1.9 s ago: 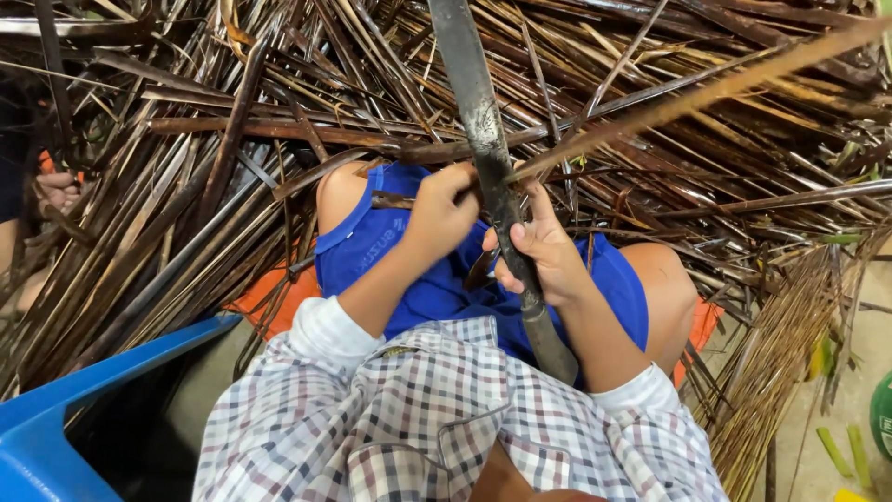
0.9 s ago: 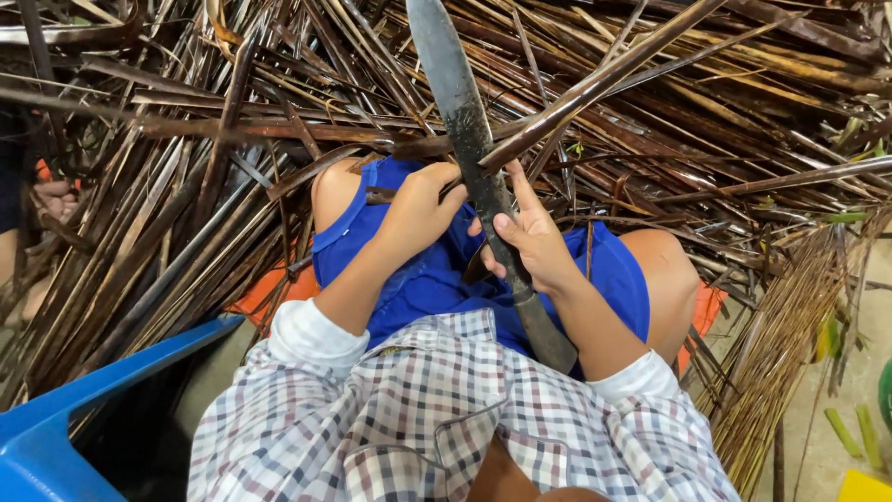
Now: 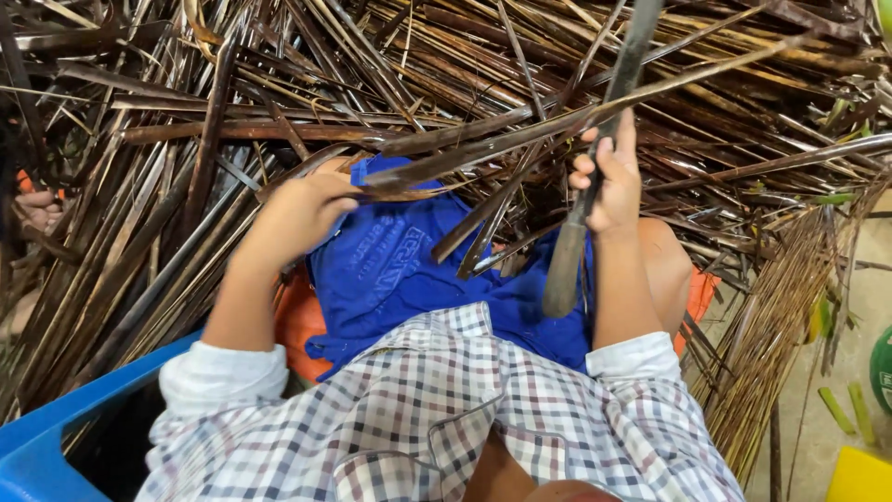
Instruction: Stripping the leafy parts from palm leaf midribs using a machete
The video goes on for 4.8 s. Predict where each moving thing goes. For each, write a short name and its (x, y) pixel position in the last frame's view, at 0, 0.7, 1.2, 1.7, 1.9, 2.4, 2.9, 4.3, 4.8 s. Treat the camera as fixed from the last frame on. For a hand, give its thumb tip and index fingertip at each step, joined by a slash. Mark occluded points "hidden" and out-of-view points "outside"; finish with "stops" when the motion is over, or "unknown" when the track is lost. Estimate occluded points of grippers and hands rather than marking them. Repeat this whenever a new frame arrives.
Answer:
machete: (609, 123) (743, 120) (748, 127) (468, 148) (470, 142) (482, 143) (570, 129) (557, 131) (513, 141)
brown palm leaf with midrib: (571, 121) (406, 120) (410, 45) (686, 132) (682, 146) (675, 143) (664, 101) (642, 110) (654, 114)
left hand: (357, 202)/(365, 196) (83, 163)/(97, 145) (360, 109)/(378, 112) (472, 180)/(477, 174) (480, 176)/(491, 171) (474, 185)/(482, 183) (423, 191)/(427, 192) (491, 182)/(499, 177) (481, 185)/(492, 188)
right hand: (606, 140)/(627, 107) (717, 141)/(766, 113) (680, 186)/(736, 137) (511, 221)/(498, 184) (515, 227)/(502, 180) (527, 221)/(515, 166) (577, 182)/(596, 119) (557, 204)/(569, 138) (534, 229)/(543, 155)

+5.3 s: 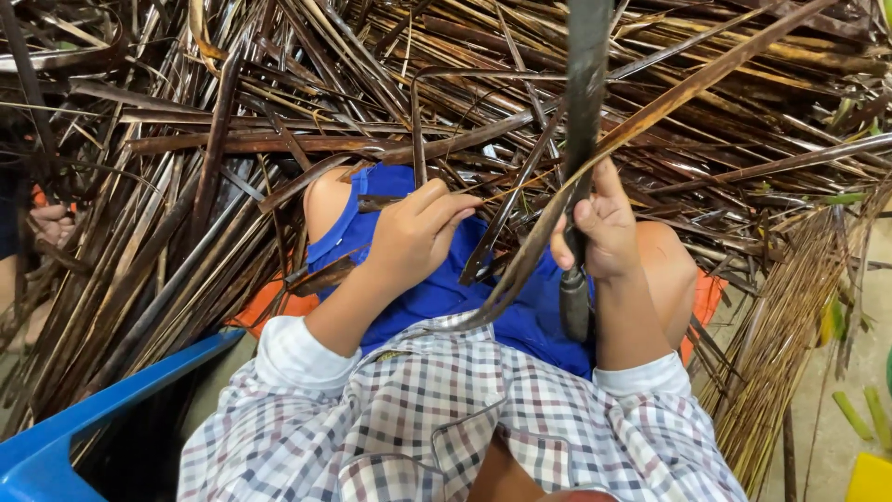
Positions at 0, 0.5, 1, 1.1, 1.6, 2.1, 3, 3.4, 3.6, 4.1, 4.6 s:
machete: (581, 132) (676, 126) (718, 134) (722, 139) (765, 158) (723, 159) (557, 156) (530, 162) (504, 158) (495, 160) (661, 146)
brown palm leaf with midrib: (641, 121) (621, 145) (514, 146) (500, 142) (195, 81) (271, 98) (530, 165) (498, 176) (488, 189) (475, 193) (390, 185)
left hand: (471, 206)/(475, 203) (411, 202)/(416, 204) (285, 173)/(316, 165) (254, 169)/(284, 157) (174, 113)/(182, 106) (255, 99)/(247, 95) (431, 171)/(439, 169) (507, 187)/(514, 159) (506, 186)/(516, 194) (483, 189)/(504, 190) (421, 176)/(428, 176)
right hand: (580, 205)/(597, 143) (657, 174)/(696, 129) (702, 163)/(742, 129) (712, 163)/(754, 127) (749, 161)/(826, 146) (668, 228)/(711, 164) (553, 213)/(582, 145) (538, 230)/(557, 157) (526, 245)/(546, 172) (528, 246)/(518, 226) (638, 188)/(632, 175)

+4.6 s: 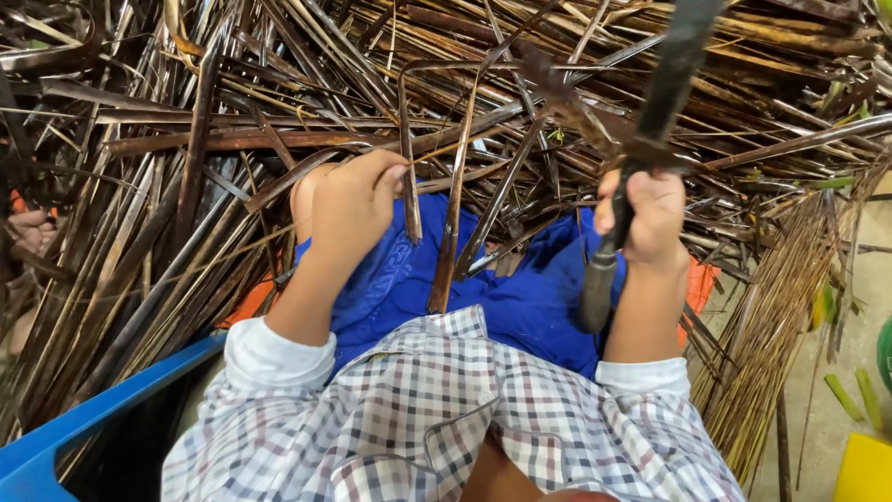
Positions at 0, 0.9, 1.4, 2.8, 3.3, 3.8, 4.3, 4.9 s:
machete: (651, 132) (457, 167) (549, 139) (611, 136) (500, 209) stops
brown palm leaf with midrib: (376, 179) (401, 202) (401, 183) (402, 160) (454, 191) (793, 291) hidden hidden
left hand: (407, 169)/(414, 168) (441, 183)/(462, 183) (416, 174)/(429, 173) (401, 169)/(406, 167) (442, 191)/(449, 197) (448, 161)/(466, 159) (460, 151)/(449, 153) (450, 133)/(456, 99)
right hand: (628, 176)/(623, 163) (501, 236)/(485, 218) (559, 203)/(552, 180) (596, 167)/(600, 159) (541, 199)/(565, 183) (785, 314)/(788, 305) (743, 426)/(748, 432) (698, 142)/(694, 132)

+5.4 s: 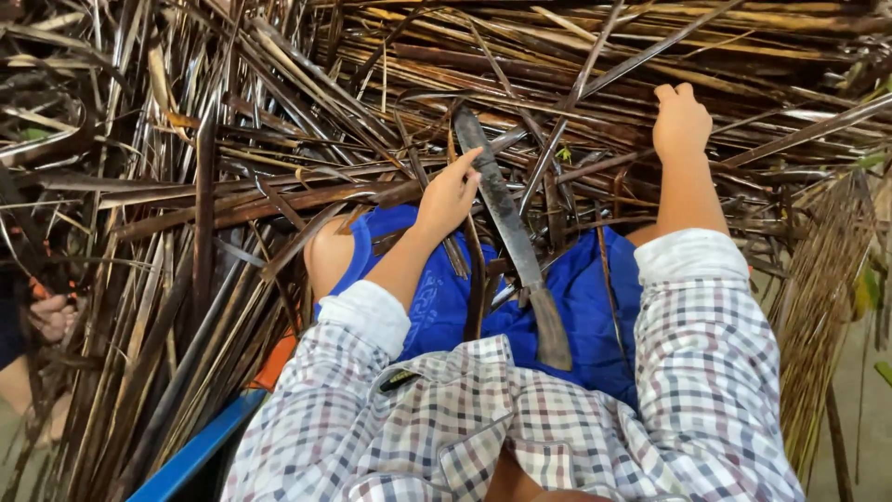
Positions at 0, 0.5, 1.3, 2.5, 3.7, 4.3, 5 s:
machete: (513, 234) (513, 234) (513, 234) (513, 234) (532, 241) (538, 200) (482, 245)
brown palm leaf with midrib: hidden (644, 90) (667, 94) (468, 114) (365, 127) (360, 114) (686, 101)
left hand: (478, 175)/(480, 147) (480, 172)/(484, 146) (458, 181)/(445, 164) (444, 214)/(452, 207) (388, 197)/(398, 171) (398, 208)/(402, 185) (470, 255)/(480, 241)
right hand: (673, 114)/(660, 91) (626, 99)/(623, 91) (708, 106)/(688, 96) (576, 190)/(587, 179) (525, 246)/(528, 212) (543, 261)/(541, 235) (508, 293)/(507, 225)

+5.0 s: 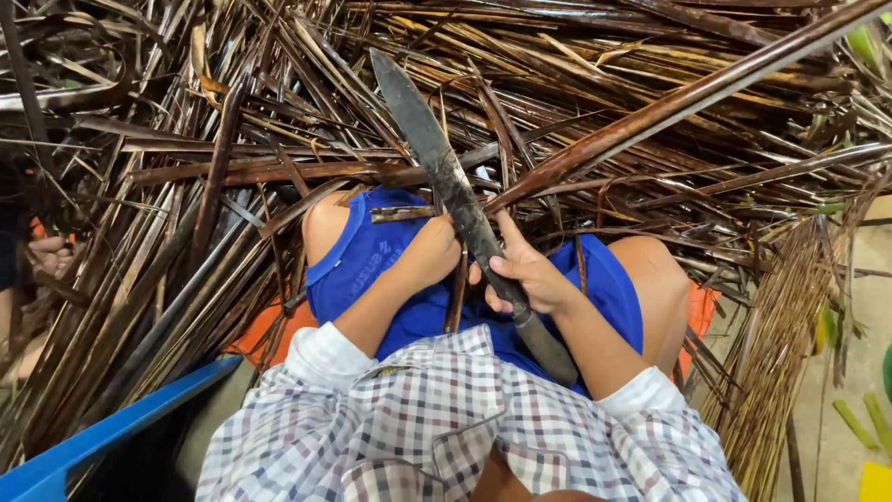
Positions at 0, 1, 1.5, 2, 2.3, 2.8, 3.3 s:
machete: (471, 220) (473, 220) (475, 215) (478, 215) (481, 208) (497, 198) (504, 188)
brown palm leaf with midrib: (662, 112) (594, 105) (589, 106) (653, 154) (654, 137) (620, 133) (653, 140)
left hand: (459, 236)/(470, 224) (461, 234)/(466, 237) (469, 223)/(468, 239) (465, 232)/(469, 229) (471, 218)/(471, 227) (487, 216)/(498, 212) (483, 220)/(492, 217)
right hand: (490, 262)/(496, 204) (493, 254)/(492, 201) (497, 255)/(494, 202) (496, 248)/(495, 197) (500, 246)/(500, 191) (517, 249)/(518, 189) (527, 241)/(534, 181)

